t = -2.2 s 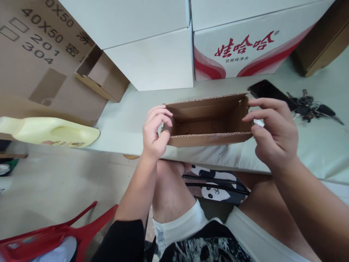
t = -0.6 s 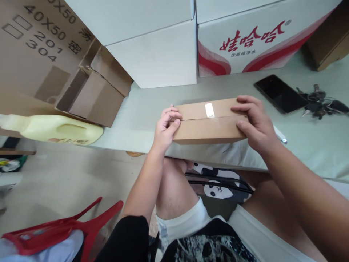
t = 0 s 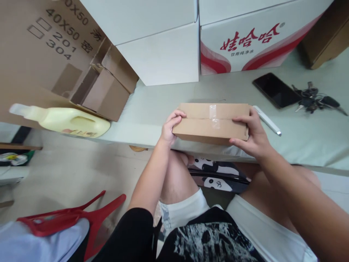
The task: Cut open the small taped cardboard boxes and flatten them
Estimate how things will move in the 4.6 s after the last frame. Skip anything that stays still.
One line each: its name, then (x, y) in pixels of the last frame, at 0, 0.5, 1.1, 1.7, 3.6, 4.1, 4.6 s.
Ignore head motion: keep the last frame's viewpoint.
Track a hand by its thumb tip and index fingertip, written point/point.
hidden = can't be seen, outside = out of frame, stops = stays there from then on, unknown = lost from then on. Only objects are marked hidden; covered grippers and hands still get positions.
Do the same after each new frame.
small taped brown cardboard box: (212, 122) (222, 137) (225, 144) (226, 145) (240, 153) (241, 136) (234, 127)
left hand: (182, 118)/(182, 118) (187, 131)/(187, 129) (191, 139)/(190, 135) (188, 136)/(190, 137) unknown
right hand: (226, 144)/(232, 121) (239, 161)/(239, 131) (247, 173)/(244, 142) (249, 165)/(244, 146) (286, 162)/(283, 126) (276, 134)/(284, 110) (266, 119)/(268, 105)

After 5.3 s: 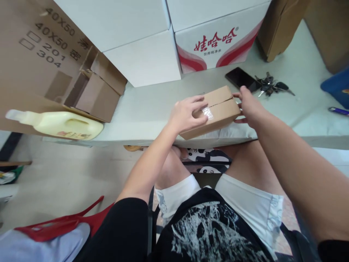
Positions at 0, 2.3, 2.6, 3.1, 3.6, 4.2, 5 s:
right hand: (238, 86)/(228, 96) (212, 100)/(218, 100) (210, 101)/(217, 102) (209, 102)/(215, 104) (214, 100)/(221, 101) (215, 103)/(219, 104) (214, 105)/(216, 104)

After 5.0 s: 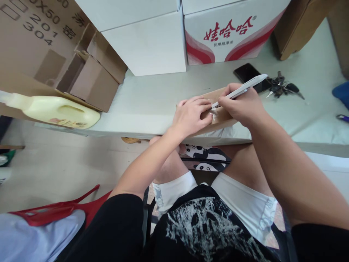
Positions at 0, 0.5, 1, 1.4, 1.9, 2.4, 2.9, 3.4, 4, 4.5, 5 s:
small taped brown cardboard box: (213, 113) (213, 112) (213, 112) (211, 110) (212, 110) (214, 109) (212, 107) (210, 106) (210, 109) (213, 118) (214, 118)
white utility knife: (242, 90) (244, 87) (261, 83) (265, 84) (277, 89) (265, 124) (251, 114) (266, 111) (266, 111) (266, 111) hidden
left hand: (210, 115)/(214, 109) (210, 114)/(212, 109) (205, 113)/(210, 101) (201, 106)/(203, 99) (201, 97)/(200, 98) (202, 93)/(199, 97) (200, 87)/(194, 98) (197, 81)/(191, 89) (196, 117)/(178, 88) (189, 116)/(188, 93) (183, 110)/(185, 99)
right hand: (221, 103)/(224, 102) (224, 101)/(228, 100) (231, 95)/(242, 94) (229, 91)/(244, 93) (243, 96)/(254, 93) (254, 122)/(259, 118) (253, 118)/(256, 108) (230, 124)/(240, 99) (232, 127)/(234, 124) (227, 135)/(218, 125) (239, 135)/(239, 128)

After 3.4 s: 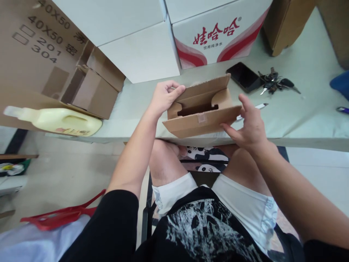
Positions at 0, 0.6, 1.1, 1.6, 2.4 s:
small taped brown cardboard box: (201, 108) (201, 111) (204, 120) (204, 119) hidden
left hand: (186, 85)/(181, 93) (188, 119)/(170, 92) (181, 119)/(180, 97) (175, 114)/(177, 103) unknown
right hand: (222, 125)/(229, 99) (223, 127)/(224, 124) (216, 136)/(209, 127) (225, 135)/(228, 129) (246, 114)/(262, 117)

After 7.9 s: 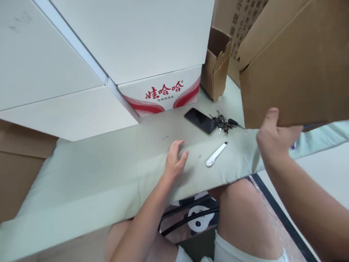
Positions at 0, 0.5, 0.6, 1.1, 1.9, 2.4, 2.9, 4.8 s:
small taped brown cardboard box: (297, 65) (225, 68) (222, 68) (211, 70) (218, 66) (228, 61) stops
left hand: (187, 151)/(185, 142) (192, 156)/(192, 154) (192, 157)/(192, 154) (192, 158)/(191, 156) (192, 157)/(191, 157) (178, 151)/(181, 153) (155, 161)/(163, 156) (166, 168)/(170, 166)

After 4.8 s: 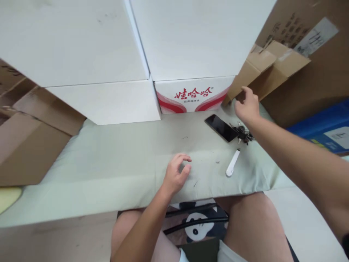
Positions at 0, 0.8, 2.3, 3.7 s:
small brown cardboard box: (30, 149) (30, 149) (185, 145) (187, 161)
left hand: (189, 164)/(191, 164) (117, 146)/(117, 140) (161, 150)/(164, 147) (147, 174)/(154, 144)
right hand: (235, 104)/(241, 89) (178, 171)/(176, 163) (214, 149)/(209, 137) (218, 151)/(209, 147)

